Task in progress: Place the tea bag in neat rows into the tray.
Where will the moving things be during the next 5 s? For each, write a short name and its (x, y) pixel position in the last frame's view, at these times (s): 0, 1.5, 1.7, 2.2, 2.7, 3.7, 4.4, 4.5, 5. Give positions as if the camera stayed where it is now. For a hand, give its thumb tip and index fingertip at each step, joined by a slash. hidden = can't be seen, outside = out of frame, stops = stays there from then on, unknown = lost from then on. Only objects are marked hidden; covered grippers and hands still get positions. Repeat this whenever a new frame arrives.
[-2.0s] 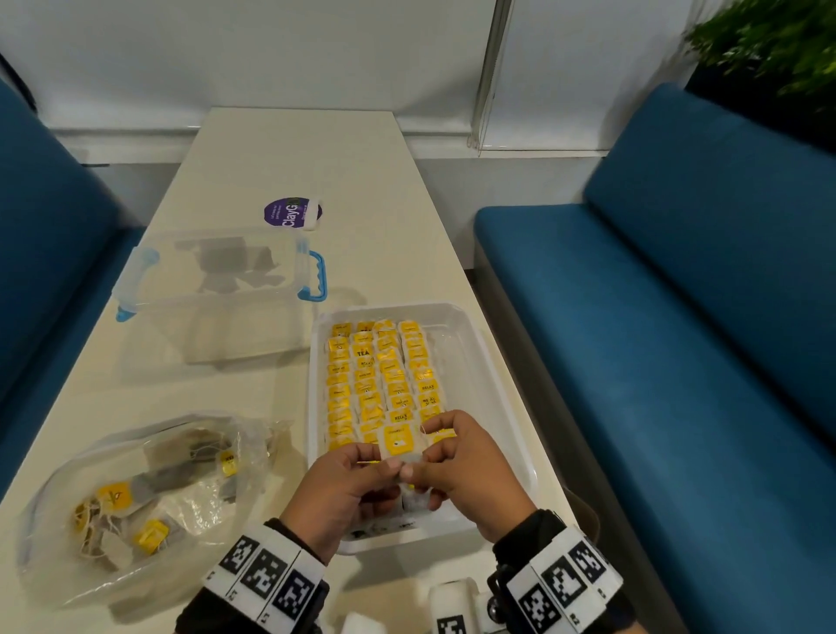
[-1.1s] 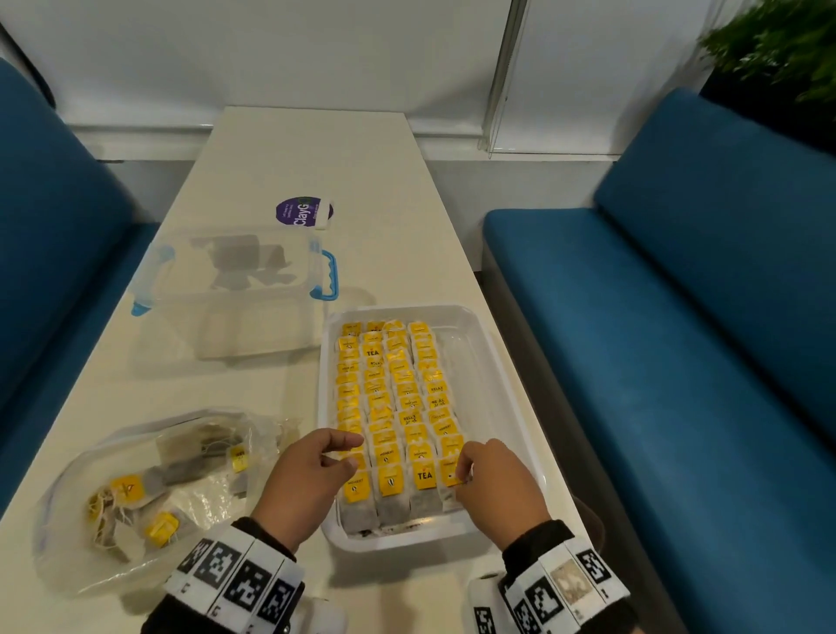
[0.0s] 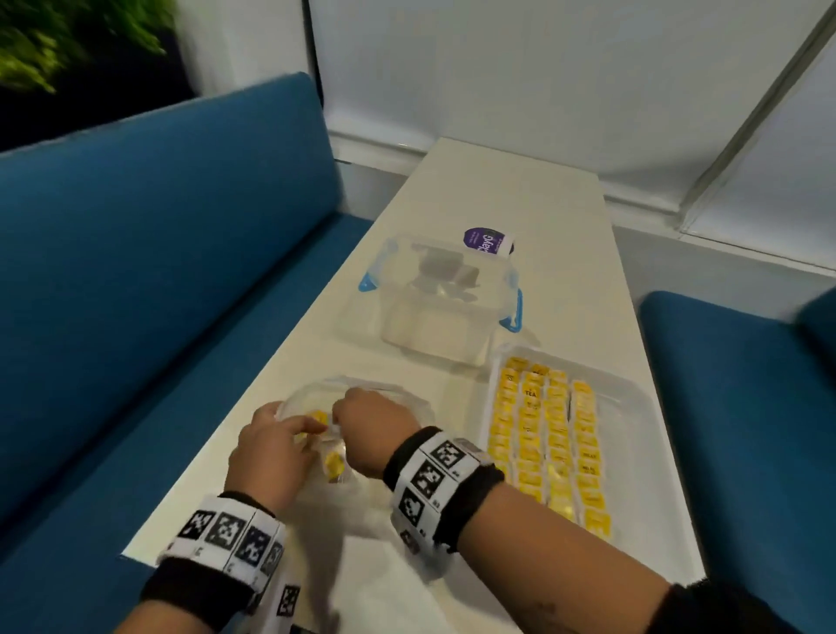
clear plastic bag: (342, 451) (323, 458) (327, 460) (323, 453) (331, 454) (295, 441) stops
small bunch of tea bags: hidden hidden hidden (337, 425) (333, 451) (412, 398) (561, 422) (563, 432) (604, 463)
yellow-tagged tea bag: hidden hidden hidden hidden hidden hidden (585, 398) (586, 395) (626, 412)
left hand: (308, 447)/(325, 430) (266, 445)/(279, 392) (276, 449)/(281, 392) (258, 455)/(266, 389) (279, 456)/(276, 391) (421, 349)/(450, 364) (568, 383)/(573, 370) (572, 386)/(574, 374) (635, 408)/(615, 431)
right hand: (355, 431)/(342, 418) (361, 467)/(361, 442) (345, 450)/(344, 423) (352, 462)/(343, 443) (346, 443)/(329, 423) (409, 420)/(398, 366) (546, 410)/(577, 413) (559, 403)/(578, 409) (630, 392)/(626, 399)

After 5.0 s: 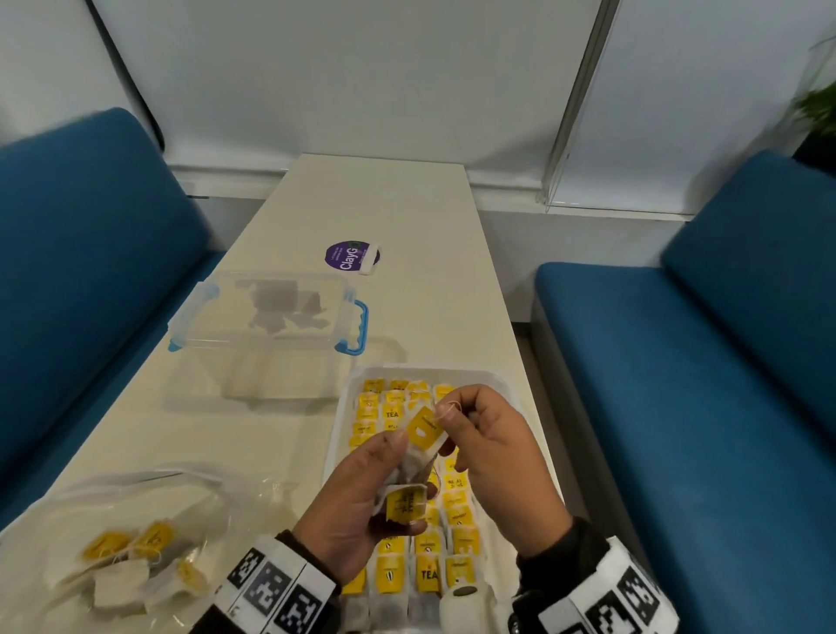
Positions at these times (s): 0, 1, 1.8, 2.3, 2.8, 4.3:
small bunch of tea bags: (404, 503) (401, 505) (363, 502) (362, 505) (363, 474) (370, 503)
yellow-tagged tea bag: (423, 435) (425, 425) (471, 388) (465, 392) (472, 390) (472, 390)
left hand: (418, 433)/(427, 454) (425, 455)/(422, 466) (377, 458)/(390, 457) (377, 474)/(390, 466) (371, 429)/(387, 428) (393, 452)/(397, 469)
right hand: (439, 405)/(432, 416) (416, 437)/(434, 421) (487, 388)/(484, 394) (476, 395)/(477, 397) (392, 453)/(398, 436) (389, 459)/(405, 425)

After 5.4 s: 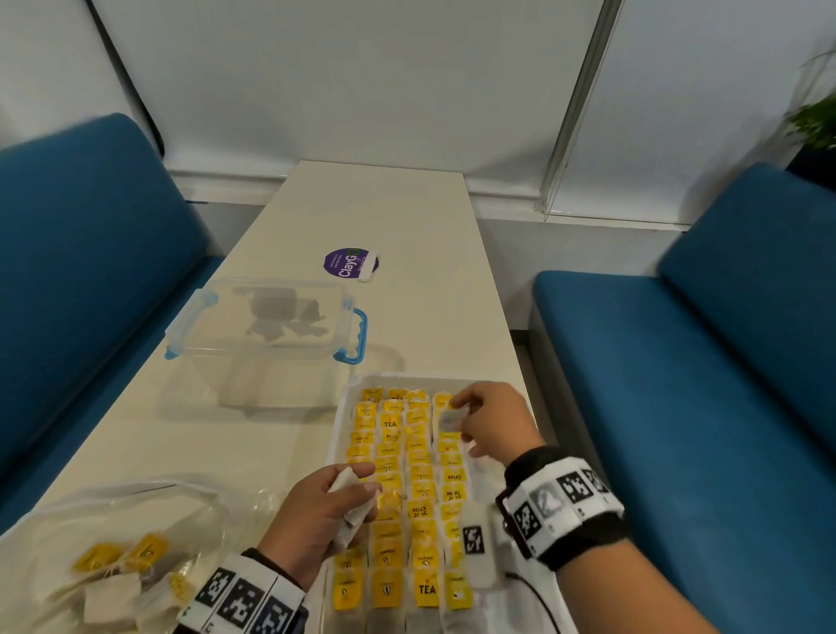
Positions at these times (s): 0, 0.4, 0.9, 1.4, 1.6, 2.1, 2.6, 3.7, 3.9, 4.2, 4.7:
yellow-tagged tea bag: (451, 416) (467, 404) (470, 406) (473, 414) stops
yellow-tagged tea bag: hidden hidden hidden (365, 474) (371, 478) (397, 453) (389, 450) (467, 416) (470, 420) (475, 427) (475, 427)
yellow-tagged tea bag: hidden hidden hidden hidden hidden (356, 519) (359, 521) (354, 517) (355, 512) (370, 501) (381, 457)
left hand: (377, 487)/(380, 472) (372, 491)/(382, 478) (363, 491)/(382, 482) (359, 450)/(391, 466) (360, 453)/(397, 468) (371, 453)/(390, 474) (400, 479)/(391, 480) (362, 494)/(381, 480) (355, 464)/(378, 463) (369, 437)/(387, 435) (363, 456)/(371, 440)
right hand: (463, 421)/(450, 408) (491, 407)/(473, 415) (474, 421)/(477, 417) (392, 489)/(375, 462) (384, 479)/(368, 449) (396, 425)/(403, 431) (384, 474)/(408, 440) (480, 411)/(479, 407) (447, 411)/(448, 415) (381, 485)/(382, 466) (395, 449)/(405, 435)

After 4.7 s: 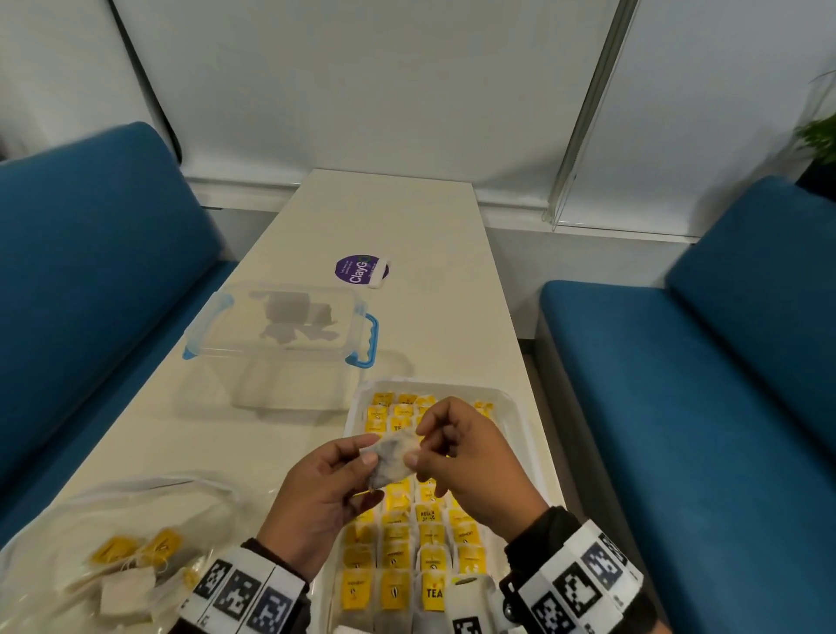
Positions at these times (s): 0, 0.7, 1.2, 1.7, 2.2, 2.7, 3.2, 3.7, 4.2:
clear plastic bag: (124, 556) (124, 556) (124, 556) (124, 556) (124, 556) (142, 607) (146, 598) (128, 569) (128, 569)
yellow-tagged tea bag: (392, 459) (430, 419) (488, 454) stops
tangled bunch of tea bags: (138, 570) (138, 570) (138, 570) (138, 570) (138, 570) (88, 597) (92, 611) (56, 598) (268, 475)
left hand: (374, 457)/(382, 442) (373, 479)/(382, 455) (361, 555)/(368, 497) (357, 549)/(355, 471) (52, 575)/(79, 550) outside/(66, 541) outside/(42, 532) outside/(66, 536) (184, 441)/(309, 458)
right hand: (406, 452)/(416, 438) (434, 421)/(442, 427) (498, 438)/(499, 439) (474, 420)/(478, 408) (149, 539)/(125, 519) (98, 632)/(114, 540) (103, 615)/(99, 591) (62, 622)/(54, 606) (264, 500)/(251, 471)

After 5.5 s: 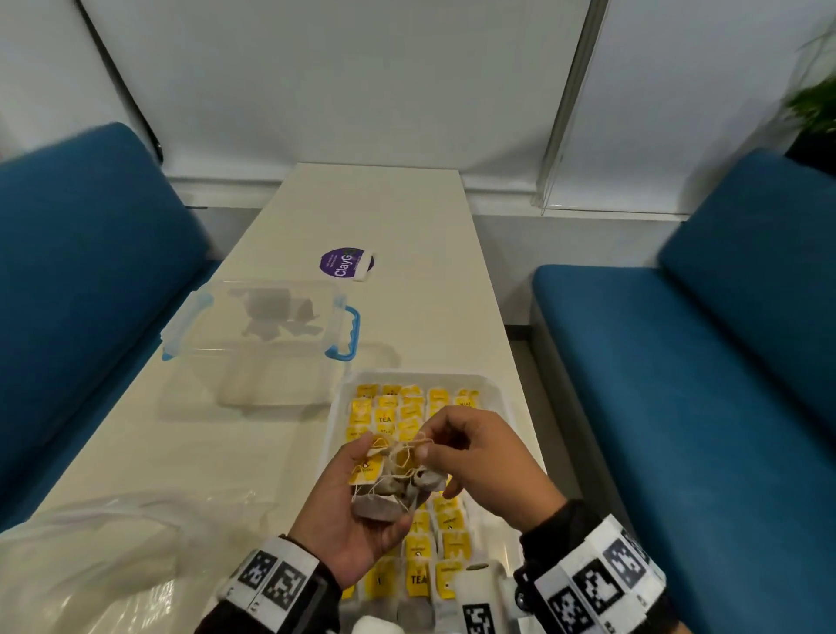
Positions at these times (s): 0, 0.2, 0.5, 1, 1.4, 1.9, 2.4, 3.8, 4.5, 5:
tangled bunch of tea bags: (392, 481) (389, 474) (375, 474) (368, 480) (351, 462) (360, 471) (347, 482) (348, 492) (364, 483) (359, 488)
yellow-tagged tea bag: (404, 459) (404, 440) (402, 421) (396, 412) (405, 427) (402, 433) (471, 442) hidden hidden hidden
yellow-tagged tea bag: hidden hidden hidden hidden hidden hidden hidden (389, 467) (400, 449) (389, 443)
left hand: (378, 433)/(421, 463) (373, 433)/(420, 457) (378, 444)/(403, 450) (380, 452)/(401, 445) (384, 442)/(381, 437) (394, 459)/(388, 456) (375, 470)/(366, 465) (358, 452)/(382, 477) (399, 472)/(398, 465) (389, 465)/(388, 470)
right hand: (414, 448)/(415, 448) (416, 425)/(421, 432) (417, 411)/(418, 417) (415, 401)/(413, 407) (407, 398)/(415, 405) (395, 451)/(422, 428) (487, 430)/(470, 426) (387, 455)/(398, 460) (401, 426)/(403, 429) (389, 471)/(412, 431)

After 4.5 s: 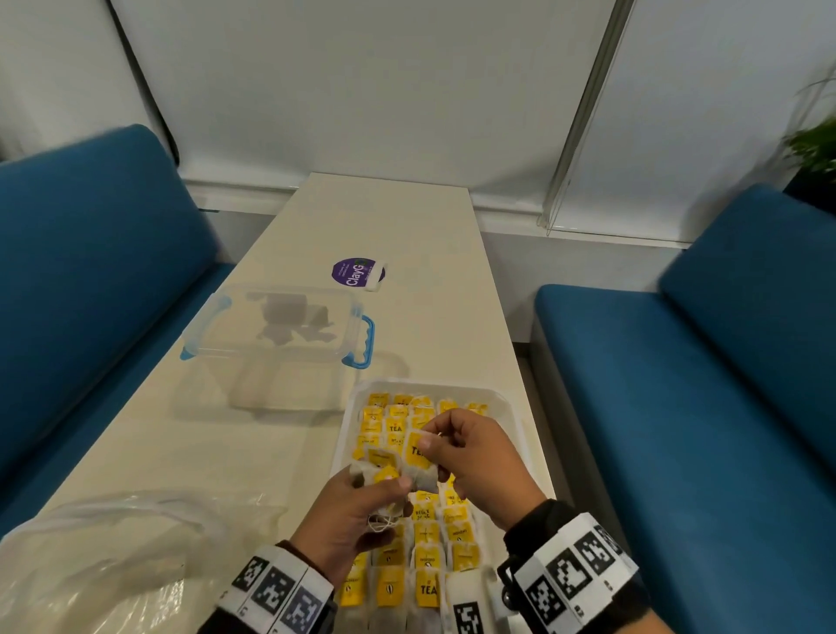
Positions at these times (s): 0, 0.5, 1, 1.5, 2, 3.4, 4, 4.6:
tangled bunch of tea bags: (380, 490) (374, 495) (357, 488) (356, 490) (388, 505) (358, 489) (351, 489) (385, 496)
yellow-tagged tea bag: (419, 457) (407, 451) (489, 440) (480, 474) hidden hidden (482, 465) hidden
yellow-tagged tea bag: hidden hidden hidden hidden (394, 470) (451, 454) (481, 494) (488, 522)
left hand: (418, 480)/(413, 473) (405, 473)/(403, 478) (384, 468)/(387, 474) (382, 473)/(391, 479) (423, 511)/(421, 490) (383, 464)/(383, 463) (372, 461)/(380, 470) (382, 441)/(413, 472)
right hand: (418, 435)/(421, 439) (405, 479)/(428, 441) (508, 450)/(493, 448) (489, 472)/(489, 474) (418, 449)/(428, 456) (453, 475)/(459, 462) (495, 501)/(492, 505) (427, 469)/(432, 464)

